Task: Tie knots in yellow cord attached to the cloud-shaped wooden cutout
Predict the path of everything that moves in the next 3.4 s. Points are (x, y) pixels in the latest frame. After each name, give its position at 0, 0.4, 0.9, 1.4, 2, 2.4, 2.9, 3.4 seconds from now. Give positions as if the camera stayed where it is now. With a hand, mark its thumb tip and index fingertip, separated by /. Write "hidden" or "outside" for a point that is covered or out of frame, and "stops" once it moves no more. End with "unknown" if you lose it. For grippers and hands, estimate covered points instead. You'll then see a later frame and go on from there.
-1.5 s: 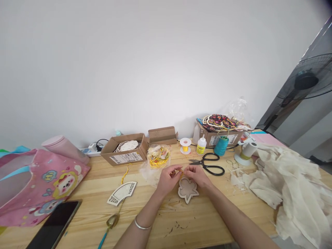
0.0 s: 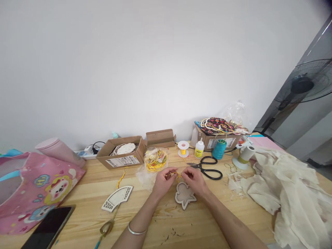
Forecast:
cloud-shaped wooden cutout: (185, 196) (182, 191) (181, 195) (183, 191) stops
yellow cord: (178, 176) (175, 170) (174, 175) (177, 172) (182, 169) (181, 168) (180, 169) (179, 171)
left hand: (176, 174)/(177, 170) (172, 172)/(172, 166) (174, 174)/(173, 168) (175, 173)/(176, 170) (182, 169)/(182, 167) (182, 171)/(181, 168) (182, 170)/(181, 168) (179, 171)/(180, 170)
right hand: (183, 173)/(183, 178) (196, 161)/(194, 162) (177, 173)/(173, 172) (181, 167)/(178, 168) (187, 165)/(184, 165) (186, 165)/(183, 166) (182, 167)/(181, 165) (181, 169)/(179, 168)

